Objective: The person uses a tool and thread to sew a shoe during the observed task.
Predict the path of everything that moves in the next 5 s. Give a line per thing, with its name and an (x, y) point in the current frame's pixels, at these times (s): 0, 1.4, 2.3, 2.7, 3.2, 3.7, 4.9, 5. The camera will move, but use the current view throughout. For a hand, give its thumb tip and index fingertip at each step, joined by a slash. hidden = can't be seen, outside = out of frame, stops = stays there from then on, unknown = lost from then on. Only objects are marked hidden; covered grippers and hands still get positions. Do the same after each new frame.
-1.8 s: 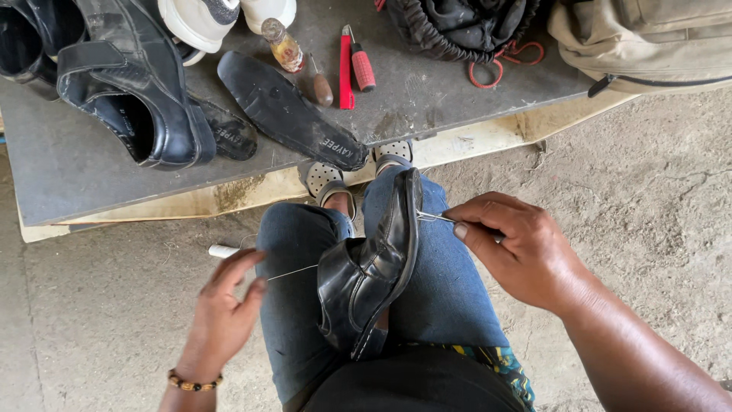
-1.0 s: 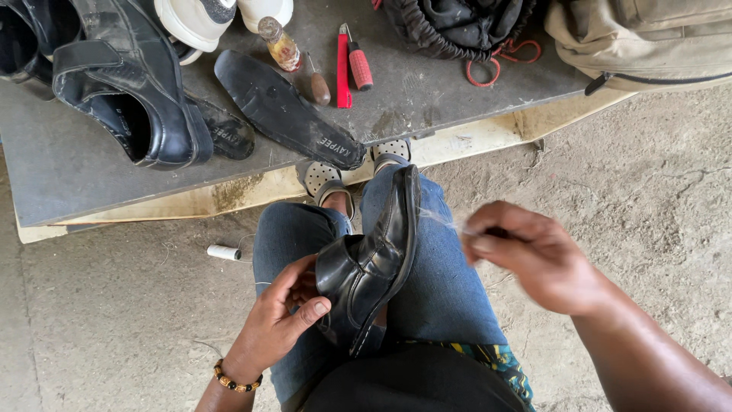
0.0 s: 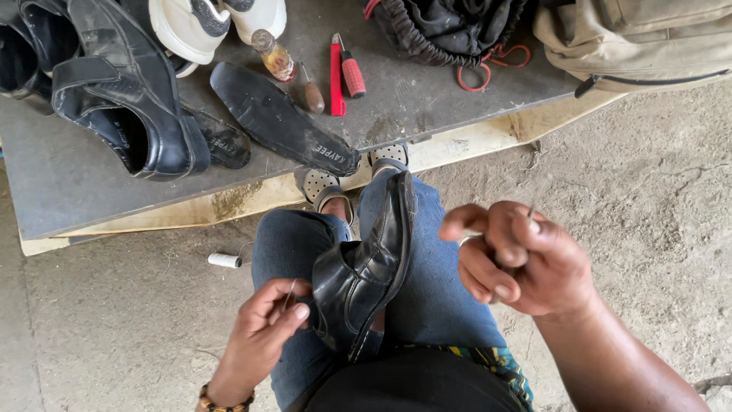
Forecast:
black leather shoe: (364, 275) (363, 276) (366, 271) (363, 272) (364, 270) (362, 268) (405, 255) (408, 249)
stitching awl: (515, 246) (440, 232) (453, 251) (451, 252) (447, 244) (441, 245) (449, 238) (455, 236)
white thread: (292, 293) (304, 286) (425, 205) stops
left hand: (304, 310)/(308, 296) (291, 295)/(272, 318) (394, 248)/(398, 166) (390, 247)/(395, 165) (389, 241)/(397, 167) (383, 238)/(392, 166) (432, 248)/(422, 171) (428, 247)/(422, 168)
right hand: (501, 226)/(496, 249) (407, 246)/(431, 236) (453, 264)/(431, 235) (450, 263)/(428, 237) (449, 255)/(422, 233) (441, 254)/(418, 232) (452, 243)/(438, 242) (450, 242)/(444, 242)

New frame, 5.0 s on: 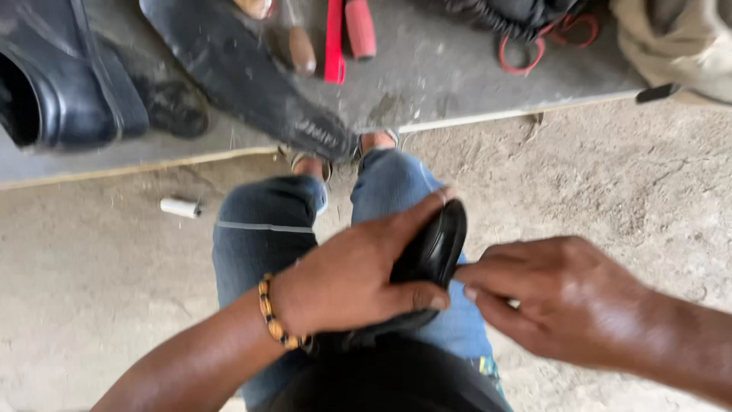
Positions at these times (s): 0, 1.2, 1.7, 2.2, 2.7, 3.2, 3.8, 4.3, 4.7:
black leather shoe: (409, 275) (369, 348) (393, 259) (401, 272) (389, 277) (376, 297) (346, 269) (344, 293) (344, 293)
stitching awl: (475, 282) (485, 274) (485, 281) (497, 301) (477, 290) (463, 276) (587, 350) (438, 271) (450, 269)
white thread: (263, 227) (306, 300) (240, 303) (240, 310) (237, 313) (243, 322) (464, 227) (246, 290) (245, 293)
left hand: (445, 303)/(444, 186) (286, 323)/(307, 309) (358, 235)/(354, 259) (367, 242)/(373, 262) (358, 242)/(378, 257) (337, 283)/(363, 281) (319, 254)/(326, 241) (166, 297)/(186, 268) (208, 289)/(206, 252)
right hand: (468, 290)/(459, 285) (481, 286)/(474, 267) (473, 281)/(495, 294) (476, 309)/(540, 328) (463, 298)/(521, 316) (446, 293)/(492, 286) (627, 382)/(536, 361) (438, 272)/(424, 264) (442, 275)/(425, 258)

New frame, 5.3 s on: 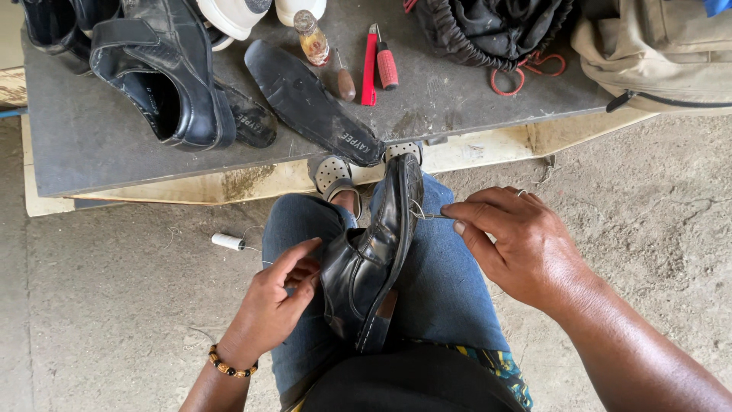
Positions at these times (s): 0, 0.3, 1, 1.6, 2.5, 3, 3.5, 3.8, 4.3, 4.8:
black leather shoe: (371, 261) (371, 261) (371, 261) (371, 261) (366, 261) (366, 261) (366, 255) (331, 260) (287, 281) (271, 301)
stitching awl: (455, 219) (455, 222) (624, 252) (459, 216) (452, 230) (471, 226) (451, 253) (460, 226) (465, 214) (470, 217)
white thread: (420, 211) (418, 212) (437, 211) (290, 280) (302, 285) (287, 269) (172, 317) stops
left hand: (317, 281)/(322, 243) (314, 283)/(320, 252) (310, 286)/(316, 260) (264, 300)/(270, 297) (289, 300)/(259, 329) (267, 260)/(254, 240) (386, 248)/(372, 153) (309, 286)/(308, 204) (210, 318)/(222, 228) (168, 317)/(187, 233)
right hand: (461, 223)/(445, 212) (459, 226)/(443, 215) (624, 246)/(585, 240) (443, 216)/(448, 238) (399, 242)/(454, 248) (473, 238)/(453, 227) (439, 261)/(431, 248) (442, 233)/(441, 225) (448, 223)/(447, 215) (449, 223)/(448, 217)

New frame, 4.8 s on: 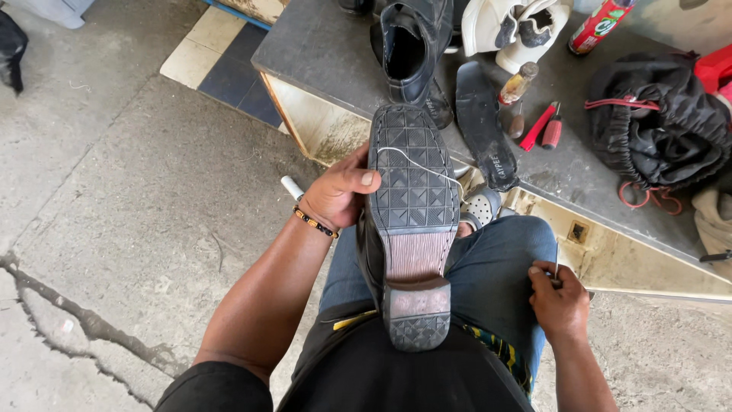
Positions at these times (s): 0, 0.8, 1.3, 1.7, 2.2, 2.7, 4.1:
black leather shoe: (409, 227) (411, 231) (396, 230) (390, 237) (400, 245) (403, 244) (471, 249)
left hand: (376, 181)/(405, 142) (380, 206)/(427, 136) (363, 194)/(418, 128) (392, 192)/(415, 122) (442, 199)/(432, 141) (410, 234)/(446, 140) (515, 238)/(531, 187)
right hand: (535, 270)/(533, 267) (534, 271)/(530, 268) (534, 271)/(529, 268) (535, 269)/(531, 267) (536, 270)/(531, 268) (536, 270)/(531, 268) (551, 288)/(534, 269)

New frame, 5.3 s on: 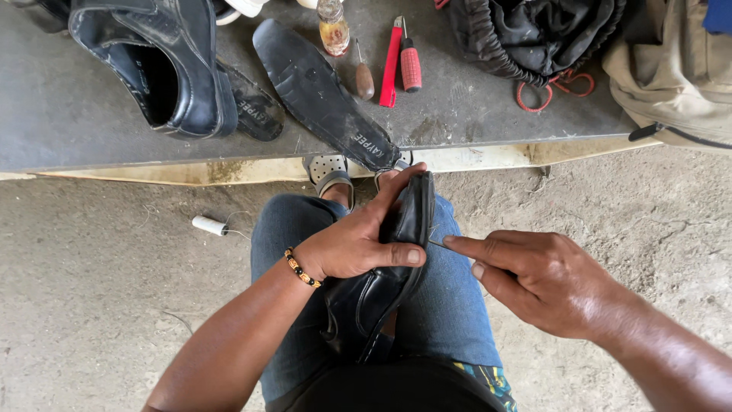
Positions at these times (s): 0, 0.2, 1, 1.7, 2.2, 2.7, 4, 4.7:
black leather shoe: (380, 277) (388, 279) (407, 266) (405, 260) (398, 277) (399, 281) (398, 266) (380, 280)
stitching awl: (469, 255) (477, 258) (483, 256) (478, 252) (492, 258) (481, 261) (500, 241) (501, 268)
white thread: (238, 233) (238, 233) (238, 233) (238, 233) (298, 298) (226, 268) (277, 309) (292, 275)
left hand: (422, 257)/(423, 165) (431, 262)/(425, 167) (446, 259)/(438, 169) (421, 264)/(419, 169) (256, 328)/(256, 318) (362, 298)/(375, 296) (376, 269)/(382, 262) (242, 286)/(272, 257)
right hand: (478, 267)/(444, 239) (494, 268)/(450, 242) (483, 263)/(449, 248) (464, 261)/(455, 255) (482, 265)/(474, 251) (479, 260)/(471, 260) (460, 251)/(518, 262) (511, 261)/(490, 269)

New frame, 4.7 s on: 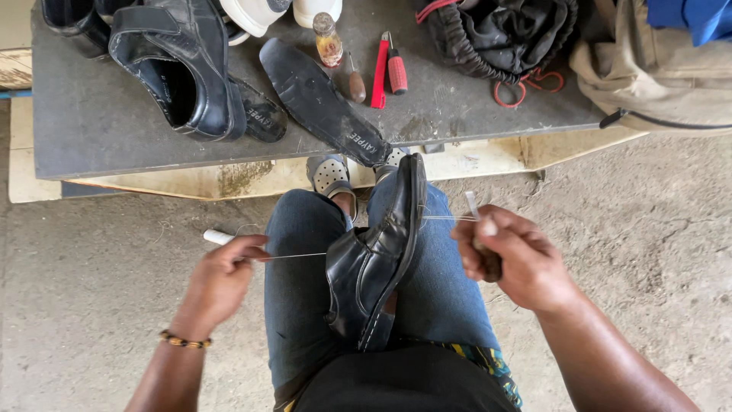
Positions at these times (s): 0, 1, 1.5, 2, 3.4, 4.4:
stitching awl: (483, 238) (462, 235) (463, 230) (539, 257) (445, 228) (460, 252)
white thread: (295, 256) (439, 227) (429, 220) (472, 214) (307, 267) (423, 244)
left hand: (250, 274)/(278, 248) (313, 272)/(324, 248) (316, 275)/(325, 252) (314, 276)/(324, 255) (281, 278)/(245, 304) (401, 256)/(386, 203)
right hand: (490, 230)/(474, 241) (460, 242)/(446, 231) (466, 235)/(453, 223) (540, 247)/(520, 239) (404, 248)/(439, 249) (454, 264)/(440, 236)

